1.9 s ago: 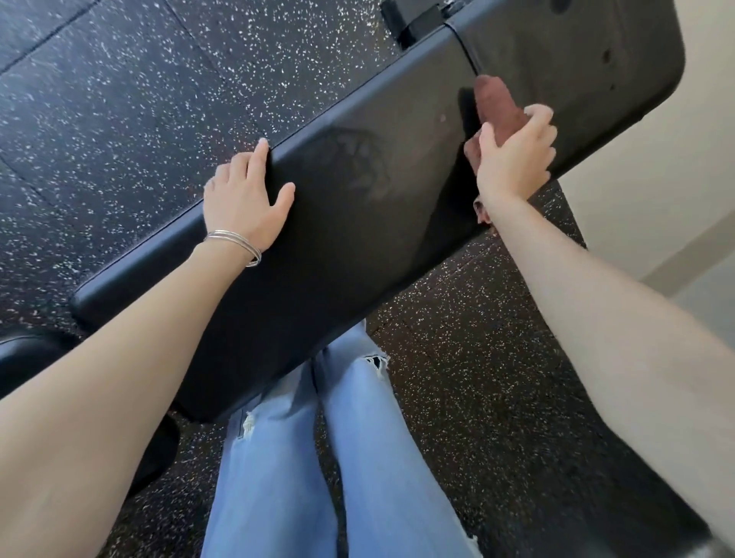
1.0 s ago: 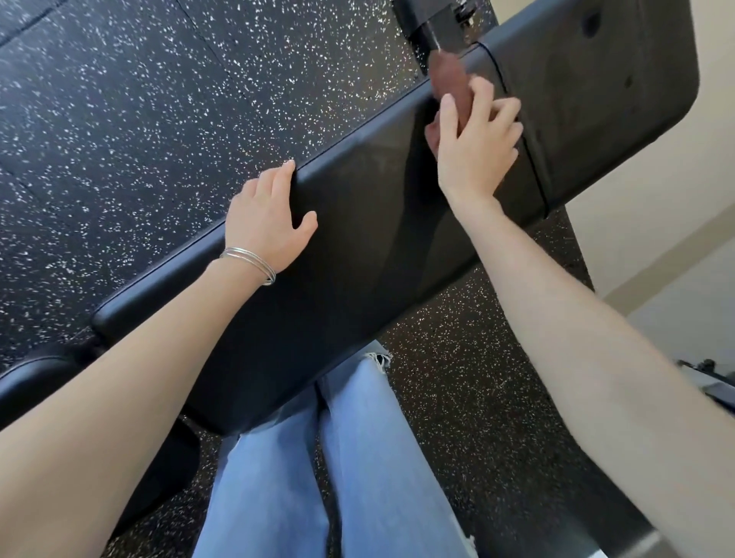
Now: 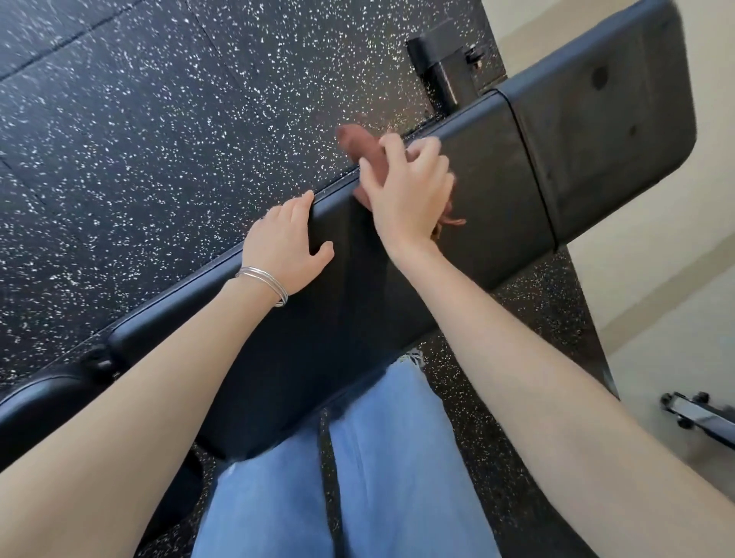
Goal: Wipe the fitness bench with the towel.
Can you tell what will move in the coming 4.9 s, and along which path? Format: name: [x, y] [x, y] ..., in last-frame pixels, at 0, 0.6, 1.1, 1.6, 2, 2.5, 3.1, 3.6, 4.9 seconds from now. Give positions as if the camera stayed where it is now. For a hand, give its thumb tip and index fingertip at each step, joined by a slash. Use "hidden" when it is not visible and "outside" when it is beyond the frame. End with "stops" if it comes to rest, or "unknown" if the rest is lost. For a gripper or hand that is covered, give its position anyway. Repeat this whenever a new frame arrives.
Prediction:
reddish-brown towel: [381, 169] [503, 115] [503, 236] [511, 143] [554, 197] [523, 111] [537, 129] [612, 29] [598, 119]
left hand: [330, 239]/[306, 187] [331, 230]/[304, 191] [398, 199]/[370, 154] [446, 164]/[414, 123] [468, 155]/[433, 109] [476, 152]/[437, 107] [481, 148]/[449, 97] [502, 137]/[474, 85] [523, 119]/[493, 75]
right hand: [371, 159]/[388, 153] [502, 108]/[521, 95] [499, 230]/[508, 219] [516, 133]/[514, 115] [551, 196]/[558, 181] [525, 104]/[525, 80] [537, 120]/[544, 111] [611, 21]/[624, 8] [597, 124]/[597, 107]

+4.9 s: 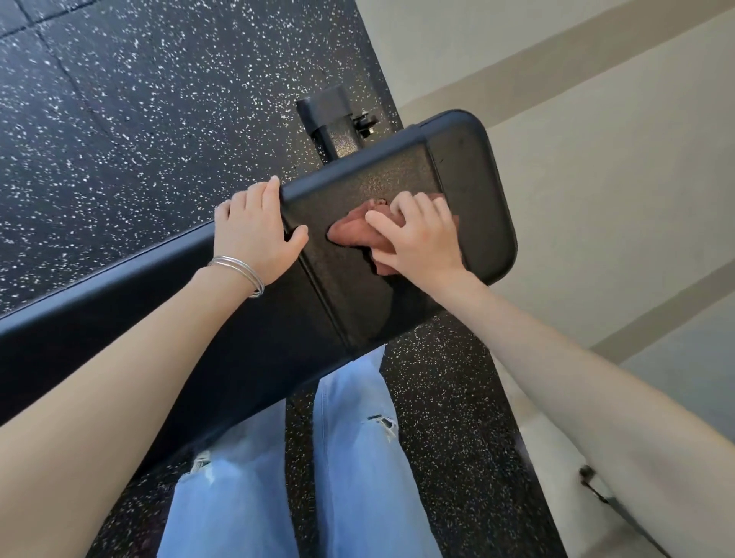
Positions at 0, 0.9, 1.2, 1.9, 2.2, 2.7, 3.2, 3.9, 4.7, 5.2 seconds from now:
reddish-brown towel: [384, 232] [440, 137] [438, 249] [342, 302] [408, 268] [332, 341] [428, 299] [489, 175] [460, 209] [409, 318]
left hand: [300, 225]/[271, 176] [322, 211]/[282, 172] [314, 225]/[280, 177] [298, 252]/[256, 189] [294, 265]/[259, 196] [299, 260]/[257, 196] [332, 228]/[291, 172] [373, 191]/[334, 145] [355, 191]/[321, 155] [345, 290]/[319, 257]
right hand: [381, 238]/[383, 220] [435, 132]/[444, 115] [437, 258]/[449, 243] [338, 309]/[349, 292] [402, 266]/[417, 247] [330, 346]/[339, 329] [427, 297]/[444, 292] [494, 165]/[506, 155] [456, 204]/[461, 186] [400, 328]/[405, 304]

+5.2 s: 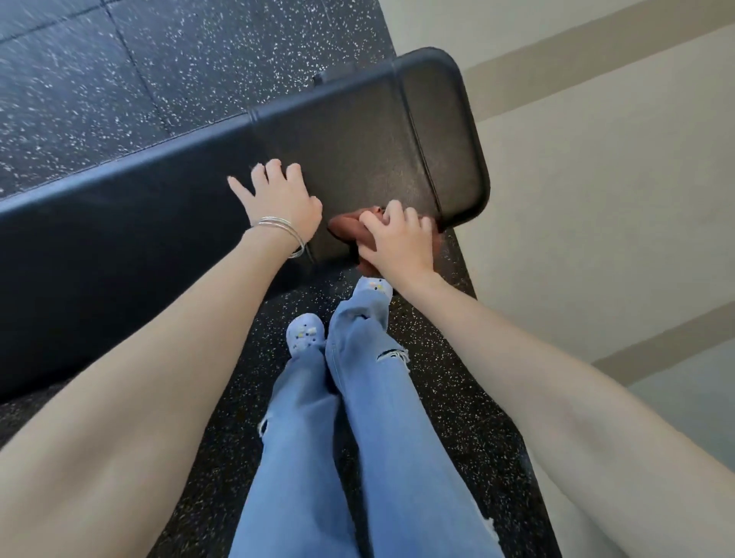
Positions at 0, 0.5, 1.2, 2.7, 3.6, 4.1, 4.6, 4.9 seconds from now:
reddish-brown towel: [373, 236] [385, 204] hidden hidden hidden hidden hidden hidden
left hand: [311, 195]/[292, 166] [238, 234]/[206, 144] unknown
right hand: [363, 243]/[371, 223] [340, 196]/[383, 139] unknown

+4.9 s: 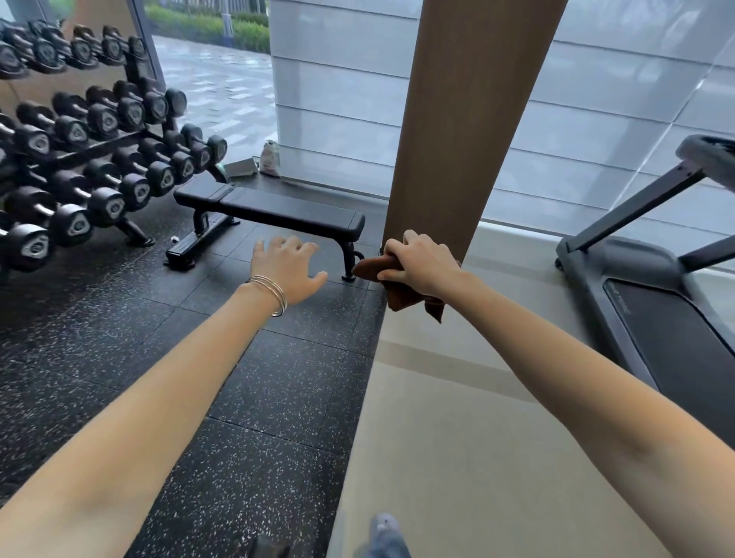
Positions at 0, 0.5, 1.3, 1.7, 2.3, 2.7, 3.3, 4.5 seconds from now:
reddish-brown towel: [401, 282] [418, 211] [385, 156] [370, 149] [359, 130] [351, 134] [343, 149] [349, 215]
left hand: [326, 270]/[315, 242] [361, 210]/[347, 193] [346, 147]/[339, 135] [338, 144]/[332, 134] [333, 129]/[328, 121] [326, 134]/[322, 129] [323, 145]/[322, 143] [336, 210]/[337, 208]
right hand: [378, 272]/[390, 253] [404, 204]/[411, 195] [374, 149]/[381, 144] [359, 143]/[367, 140] [350, 126]/[355, 123] [343, 130]/[348, 129] [337, 144]/[344, 145] [347, 212]/[351, 213]

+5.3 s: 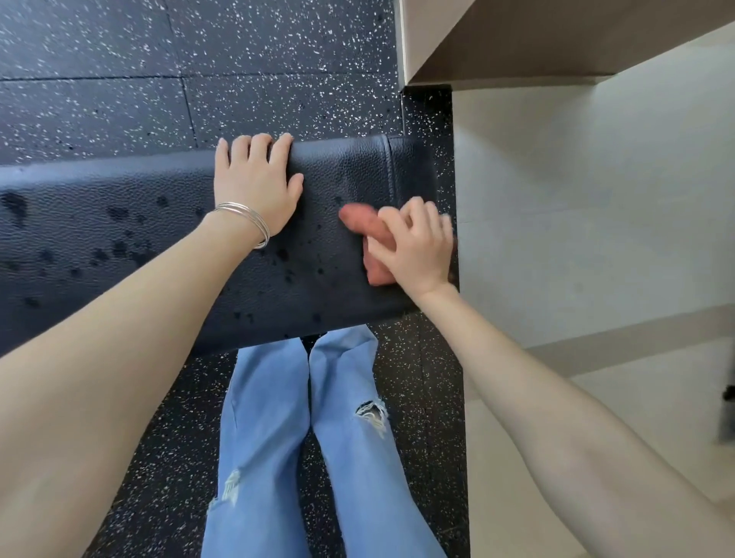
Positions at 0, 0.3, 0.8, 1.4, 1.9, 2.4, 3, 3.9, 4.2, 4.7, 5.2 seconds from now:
reddish-brown towel: [384, 240] [376, 145] [390, 308] [354, 236] [338, 266] [339, 263] [310, 243] [268, 178] [281, 257] [216, 254] [130, 167]
left hand: [296, 172]/[280, 132] [295, 172]/[278, 131] [300, 178]/[278, 133] [240, 170]/[228, 133] [205, 191]/[195, 140] [196, 209]/[189, 148] [182, 193]/[167, 135] [158, 178]/[146, 139] [151, 181]/[140, 142] [105, 195]/[89, 147] [34, 203]/[21, 148]
right hand: [376, 231]/[387, 222] [369, 134]/[384, 119] [383, 317]/[385, 299] [347, 235]/[357, 219] [333, 260]/[358, 256] [337, 250]/[361, 240] [302, 233]/[318, 215] [263, 168]/[282, 157] [276, 263]/[278, 239] [205, 278]/[197, 245] [107, 153]/[132, 131]

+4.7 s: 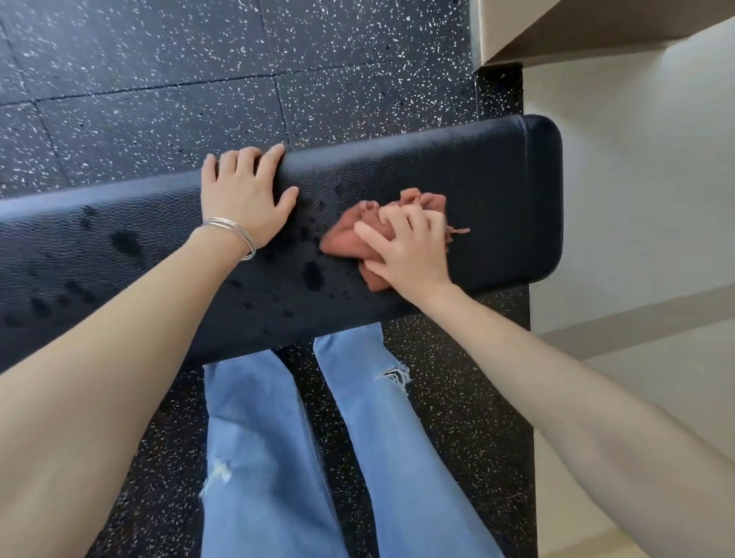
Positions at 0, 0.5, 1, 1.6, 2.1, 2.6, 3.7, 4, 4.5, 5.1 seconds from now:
reddish-brown towel: [381, 235] [311, 161] [335, 188] [368, 211] [394, 260] [378, 143] [459, 144] [253, 189] [258, 186] [295, 266]
left hand: [291, 188]/[273, 146] [239, 198]/[223, 151] [221, 207]/[198, 155] [219, 215]/[198, 155] [220, 212]/[199, 156] [246, 195]/[221, 150] [233, 193]/[218, 155] [151, 206]/[133, 168] [89, 226]/[76, 177] [51, 246]/[37, 191]
right hand: [371, 257]/[365, 228] [298, 149]/[313, 129] [321, 173]/[344, 168] [366, 194]/[394, 193] [392, 253]/[410, 243] [369, 132]/[382, 119] [459, 129]/[482, 123] [230, 177]/[245, 156] [244, 169]/[272, 162] [289, 257]/[318, 253]

